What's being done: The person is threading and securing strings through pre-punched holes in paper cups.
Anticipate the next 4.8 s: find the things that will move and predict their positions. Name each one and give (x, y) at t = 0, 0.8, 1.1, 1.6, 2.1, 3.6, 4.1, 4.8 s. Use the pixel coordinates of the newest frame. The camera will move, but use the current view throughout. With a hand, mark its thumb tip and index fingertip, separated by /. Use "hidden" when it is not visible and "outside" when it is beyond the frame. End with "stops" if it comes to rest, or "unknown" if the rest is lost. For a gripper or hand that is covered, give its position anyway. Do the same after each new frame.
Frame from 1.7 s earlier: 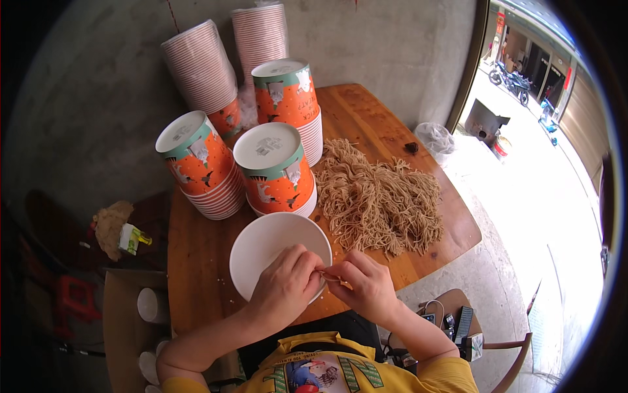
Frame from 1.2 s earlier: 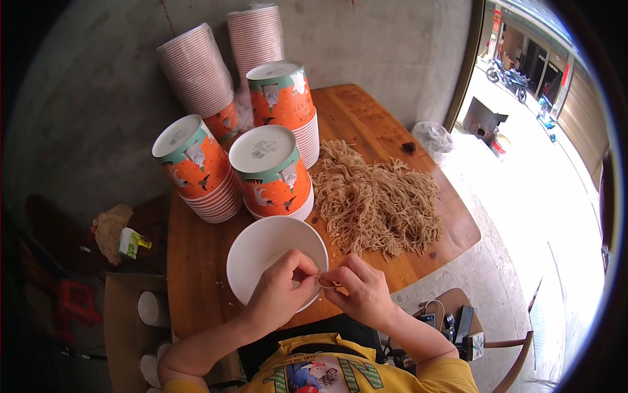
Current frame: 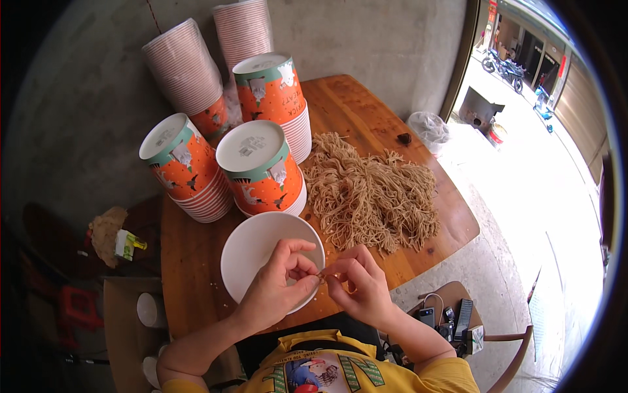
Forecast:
piece of tan twine: (321, 276) (320, 278) (323, 274) (322, 278) (320, 281) (321, 283) (322, 290) (319, 291)
left hand: (318, 279)/(312, 250) (318, 280)/(310, 250) (318, 282)/(312, 250) (317, 285)/(311, 260) (308, 281)/(312, 274) (308, 284)/(309, 270) (309, 286)/(315, 279) (308, 291)/(308, 282)
right hand: (329, 282)/(329, 271) (322, 277)/(323, 272) (333, 272)/(328, 271) (328, 278)/(328, 274) (331, 281)/(332, 277) (330, 295)/(332, 279) (334, 298)/(334, 287) (335, 304)/(340, 296)

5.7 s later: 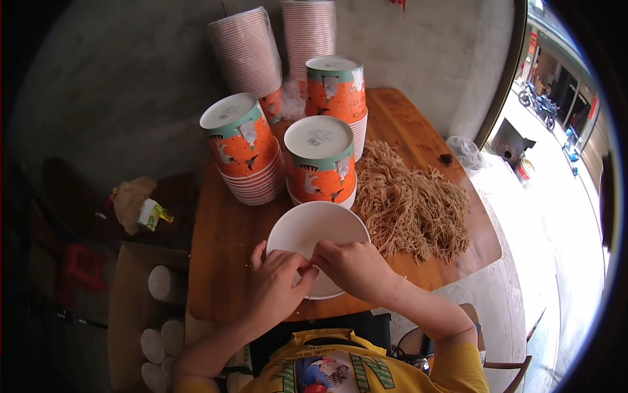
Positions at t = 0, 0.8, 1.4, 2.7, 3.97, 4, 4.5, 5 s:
orange paper bucket cup: (316, 244) (313, 246) (307, 257) (294, 237) (292, 230) (292, 230) (296, 227) (291, 229)
piece of tan twine: (309, 264) (308, 261) (315, 236) (292, 222) (282, 211) stops
left hand: (310, 272)/(303, 270) (299, 302)/(304, 289) (251, 261)/(259, 258) (295, 271)/(305, 243) (296, 254)/(297, 245) (297, 254)/(298, 244) (305, 258)/(306, 245) (301, 258)/(299, 245)
right hand: (317, 261)/(325, 256) (314, 247)/(323, 244) (383, 215)/(370, 221) (349, 264)/(340, 262) (314, 273)/(314, 267) (314, 274)/(314, 268) (315, 259)/(315, 264) (313, 254)/(318, 253)

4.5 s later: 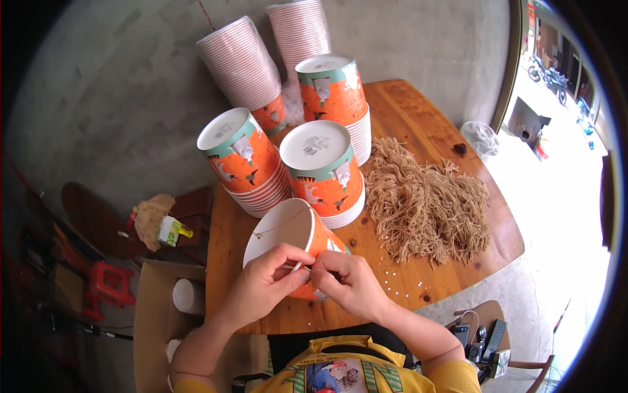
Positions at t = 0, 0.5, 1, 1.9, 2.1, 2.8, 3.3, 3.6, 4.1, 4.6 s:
orange paper bucket cup: (294, 244) (290, 246) (288, 247) (295, 256) (297, 263) (302, 259) (305, 256) (305, 254) (310, 255) (314, 256)
piece of tan twine: (281, 225) (277, 226) (278, 228) (261, 247) (265, 255) (289, 248) (288, 250) (284, 248) (290, 249) (291, 250)
left hand: (306, 275)/(306, 261) (302, 274)/(299, 261) (305, 281)/(307, 260) (331, 275)/(326, 271) (329, 274)/(330, 273) (346, 253)/(350, 254) (348, 250)/(347, 241) (352, 254)/(353, 253) (360, 254)/(366, 258) (357, 248)/(363, 249)
right hand: (317, 274)/(318, 279) (315, 270)/(321, 268) (314, 271)/(325, 268) (338, 280)/(348, 275) (375, 262)/(374, 256) (361, 247)/(349, 241) (346, 252)/(337, 245) (340, 250)/(330, 243) (365, 230)/(356, 218) (361, 264)/(371, 260)

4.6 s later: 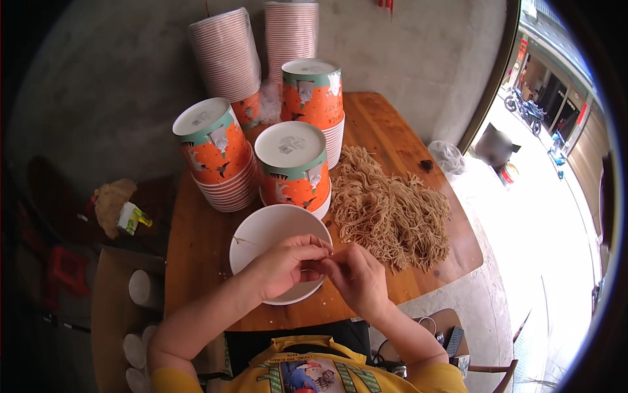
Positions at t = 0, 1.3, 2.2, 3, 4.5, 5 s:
orange paper bucket cup: (280, 253) (282, 257) (272, 264) stops
piece of tan twine: (258, 245) (258, 247) (258, 259) stops
left hand: (323, 248)/(328, 249) (326, 266)/(321, 255) (317, 272)/(313, 258) (317, 276)/(324, 247) (317, 274)/(309, 263) (316, 274)/(310, 261)
right hand: (327, 263)/(337, 259) (340, 259)/(335, 258) (327, 276)/(331, 267) stops

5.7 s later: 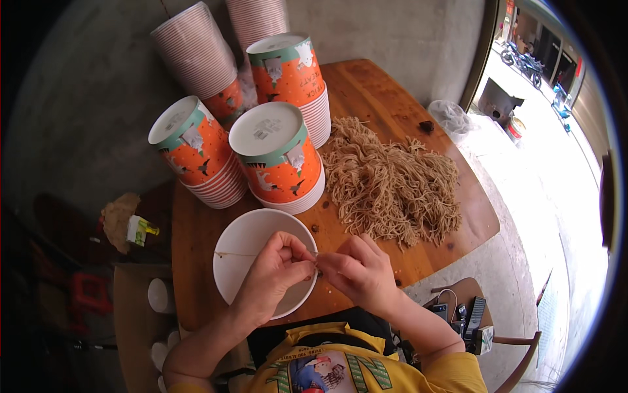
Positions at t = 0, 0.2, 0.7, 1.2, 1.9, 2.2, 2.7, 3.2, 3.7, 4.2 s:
piece of tan twine: (251, 255) (250, 255) (250, 254) (250, 254) (250, 253) (254, 253) (258, 253) (261, 251) (260, 254) (305, 241)
left hand: (311, 264)/(302, 251) (310, 262)/(301, 251) (309, 263)/(301, 252) (310, 265)/(302, 254) (307, 262)/(303, 253) (317, 268)/(312, 250) (315, 269)/(310, 257) (308, 270)/(302, 255) (310, 273)/(304, 259) (299, 314)/(293, 302)
right hand: (327, 266)/(328, 256) (331, 270)/(320, 264) (326, 265)/(323, 257) (325, 273)/(324, 268) (322, 271)/(323, 260) (322, 268)/(324, 260) (333, 257)/(333, 254) (336, 265)/(337, 254) (334, 274)/(333, 266) (335, 265)/(324, 257)

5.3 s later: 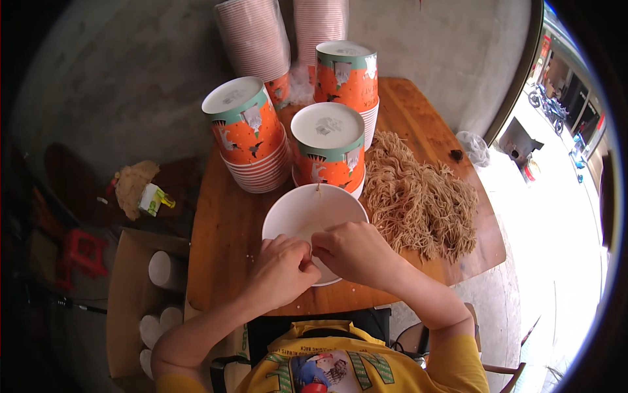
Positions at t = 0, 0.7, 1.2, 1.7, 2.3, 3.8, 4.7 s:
orange paper bucket cup: (314, 230) (316, 231) (315, 232) (314, 235) (223, 176) (235, 110) (235, 110)
piece of tan twine: (318, 196) (316, 253) (318, 246) (326, 242) hidden hidden hidden
orange paper bucket cup: (328, 146) (328, 146) (328, 146) (328, 146) (328, 146) (323, 148) (340, 89)
left hand: (311, 267)/(304, 267) (320, 292)/(319, 276) (310, 288)/(308, 277) (307, 285)/(306, 279) (183, 117)/(208, 112) (235, 155)/(217, 138) (324, 176)/(308, 144)
right hand: (321, 251)/(325, 250) (321, 246)/(329, 243) (324, 240)/(330, 239) (329, 239)/(326, 235) (305, 124)/(281, 130) (301, 150)/(312, 117) (418, 69)/(401, 59)

